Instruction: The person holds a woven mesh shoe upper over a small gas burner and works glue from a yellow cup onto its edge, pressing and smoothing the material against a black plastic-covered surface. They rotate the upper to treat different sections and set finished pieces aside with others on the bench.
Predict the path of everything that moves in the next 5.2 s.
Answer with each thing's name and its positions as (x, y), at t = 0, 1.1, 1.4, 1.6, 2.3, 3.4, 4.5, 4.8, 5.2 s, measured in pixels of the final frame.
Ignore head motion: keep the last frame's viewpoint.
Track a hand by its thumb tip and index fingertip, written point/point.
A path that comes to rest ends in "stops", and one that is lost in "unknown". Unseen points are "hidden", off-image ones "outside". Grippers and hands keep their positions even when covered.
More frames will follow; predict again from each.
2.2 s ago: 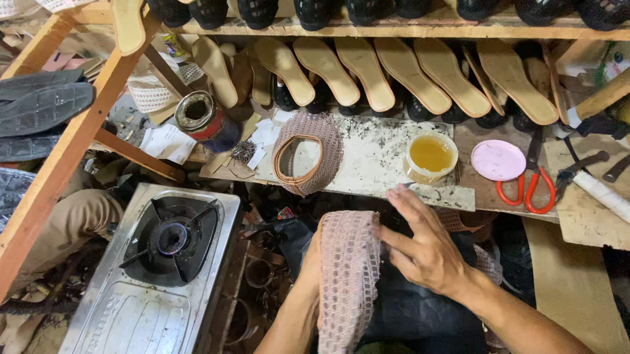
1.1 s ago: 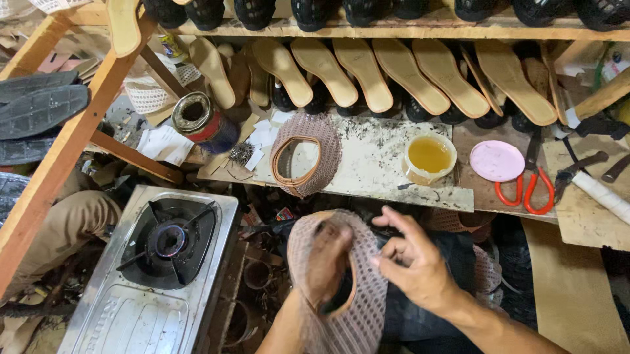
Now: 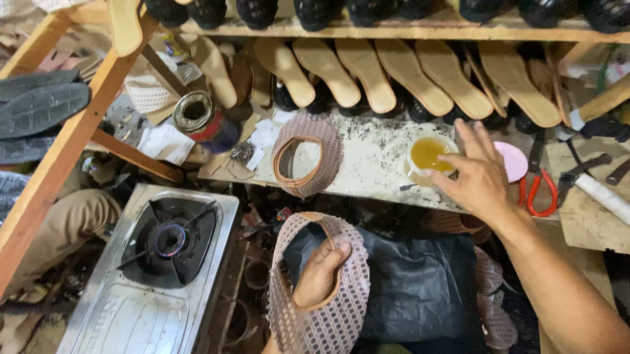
pink woven mesh shoe upper: (319, 283) (322, 282) (320, 282) (324, 281) (342, 281) (328, 286) (304, 278) stops
left hand: (345, 248)/(355, 244) (348, 247)/(358, 236) (350, 246)/(359, 237) (352, 246)/(362, 237) (366, 267)/(368, 233) (346, 237)/(358, 228) (329, 245)/(338, 249) stops
right hand: (430, 177)/(441, 160) (391, 257)/(387, 230) (390, 265)/(382, 237) (390, 271)/(377, 249) (400, 254)/(386, 237) (392, 258)/(381, 239) (422, 204)/(423, 182) (425, 180)/(439, 154) (416, 180)/(431, 156)

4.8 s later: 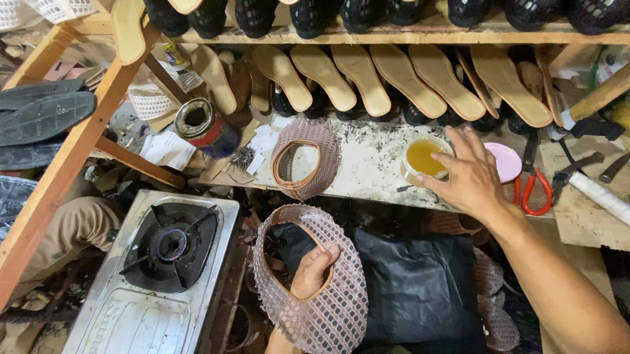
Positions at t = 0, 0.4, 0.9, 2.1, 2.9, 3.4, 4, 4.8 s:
pink woven mesh shoe upper: (311, 279) (309, 279) (311, 281) (330, 278) (324, 279) (332, 285) (322, 286) (316, 282)
left hand: (333, 249)/(344, 254) (330, 250)/(340, 252) (330, 255)/(339, 256) (360, 261)/(370, 247) (352, 258)/(360, 249) (360, 268)/(369, 266) (347, 257)/(354, 262) (340, 252)/(347, 256)
right hand: (423, 180)/(435, 155) (414, 180)/(428, 157) (427, 177)/(438, 171) (390, 259)/(371, 237) (396, 267)/(379, 257) (385, 276)/(382, 240) (418, 229)/(421, 199) (426, 187)/(434, 160)

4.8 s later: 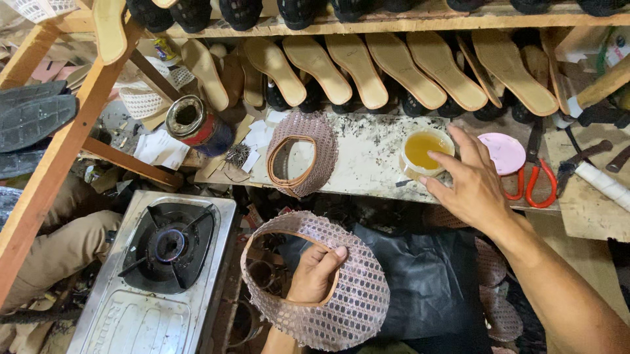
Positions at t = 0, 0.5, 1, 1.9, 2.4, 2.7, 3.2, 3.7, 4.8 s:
pink woven mesh shoe upper: (315, 280) (315, 280) (315, 279) (320, 284) (325, 285) (327, 285) (328, 288) (324, 289) (312, 296)
left hand: (339, 250)/(347, 254) (338, 249)/(343, 256) (339, 251)/(345, 254) (347, 257)/(359, 263) (349, 260)/(358, 267) (355, 258)/(368, 265) (361, 268)/(371, 273) (357, 263)/(368, 272) (350, 279)/(361, 271)
right hand: (425, 181)/(433, 153) (424, 174)/(431, 149) (425, 169)/(435, 146) (413, 182)/(427, 151) (423, 180)/(436, 169) (409, 261)/(399, 240) (404, 271)/(384, 263) (399, 273)/(382, 268) (415, 176)/(427, 155)

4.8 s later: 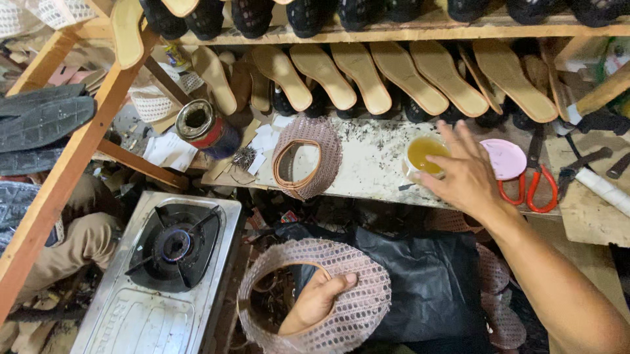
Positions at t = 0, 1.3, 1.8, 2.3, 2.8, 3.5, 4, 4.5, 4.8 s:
pink woven mesh shoe upper: (315, 296) (336, 305) (321, 297) (301, 293) (305, 294) (313, 299) (309, 297) (315, 305) (327, 293)
left hand: (352, 280)/(364, 271) (377, 304)/(390, 291) (363, 287)/(380, 275) (334, 261)/(342, 253) (336, 263)/(347, 247) (349, 269)/(359, 250) (342, 263)/(354, 248) (353, 280)/(364, 262) (327, 255)/(337, 243)
right hand: (417, 179)/(429, 159) (411, 279)/(385, 274) (410, 278)/(396, 278) (420, 208)/(414, 193) (422, 184)/(432, 176) (401, 257)/(380, 243) (398, 271)/(385, 255) (409, 262)/(385, 245) (390, 310)/(394, 255)

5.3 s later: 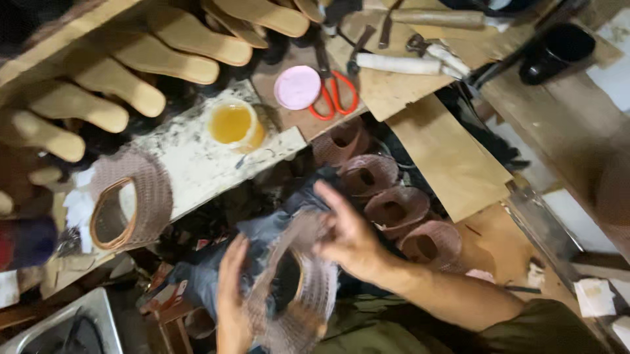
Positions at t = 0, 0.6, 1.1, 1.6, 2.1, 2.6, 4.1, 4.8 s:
pink woven mesh shoe upper: (292, 285) (410, 189) (345, 235) (331, 262) (374, 181) (359, 165) (360, 184) (360, 184)
pink woven mesh shoe upper: (130, 199) (130, 199) (130, 199) (130, 199) (130, 199) (130, 199) (135, 201) (303, 268)
left hand: (267, 278)/(247, 242) (235, 287)/(214, 275) (306, 264)/(319, 249) (295, 282)/(309, 266) (226, 288)/(224, 272) (230, 294)/(229, 281) (178, 245)/(136, 229) (314, 285)/(309, 282)
right hand: (320, 253)/(322, 189) (438, 192)/(461, 156) (387, 228)/(380, 170) (410, 258)/(366, 238) (405, 197)/(401, 160) (373, 175)/(365, 154) (376, 207)/(371, 180) (336, 236)/(326, 194)

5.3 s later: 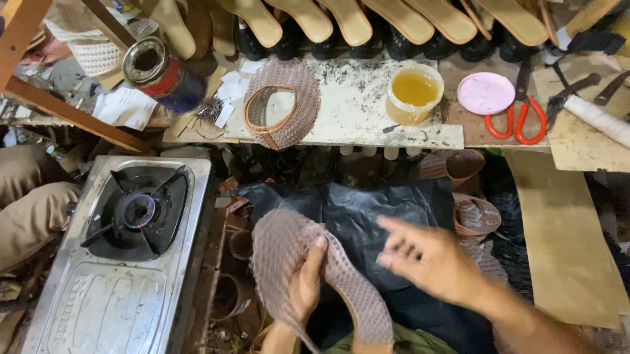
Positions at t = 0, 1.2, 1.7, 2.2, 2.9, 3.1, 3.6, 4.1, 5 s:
pink woven mesh shoe upper: (317, 280) (331, 275) (333, 289) (336, 284) (317, 269) (310, 270) (330, 272) (329, 282) (332, 265)
left hand: (317, 244)/(326, 244) (352, 249)/(359, 232) (362, 267)/(365, 245) (355, 255)/(359, 238) (331, 258)/(345, 260) (325, 260)/(336, 258) (352, 244)/(362, 236) (355, 254)/(363, 245) (356, 250)/(366, 253)
right hand: (386, 261)/(378, 217) (384, 274)/(369, 247) (405, 263)/(383, 252) (401, 259)/(379, 251) (399, 117)/(411, 81) (403, 116)/(413, 85) (387, 278)/(372, 255) (407, 266)/(387, 262) (394, 267)/(374, 250)

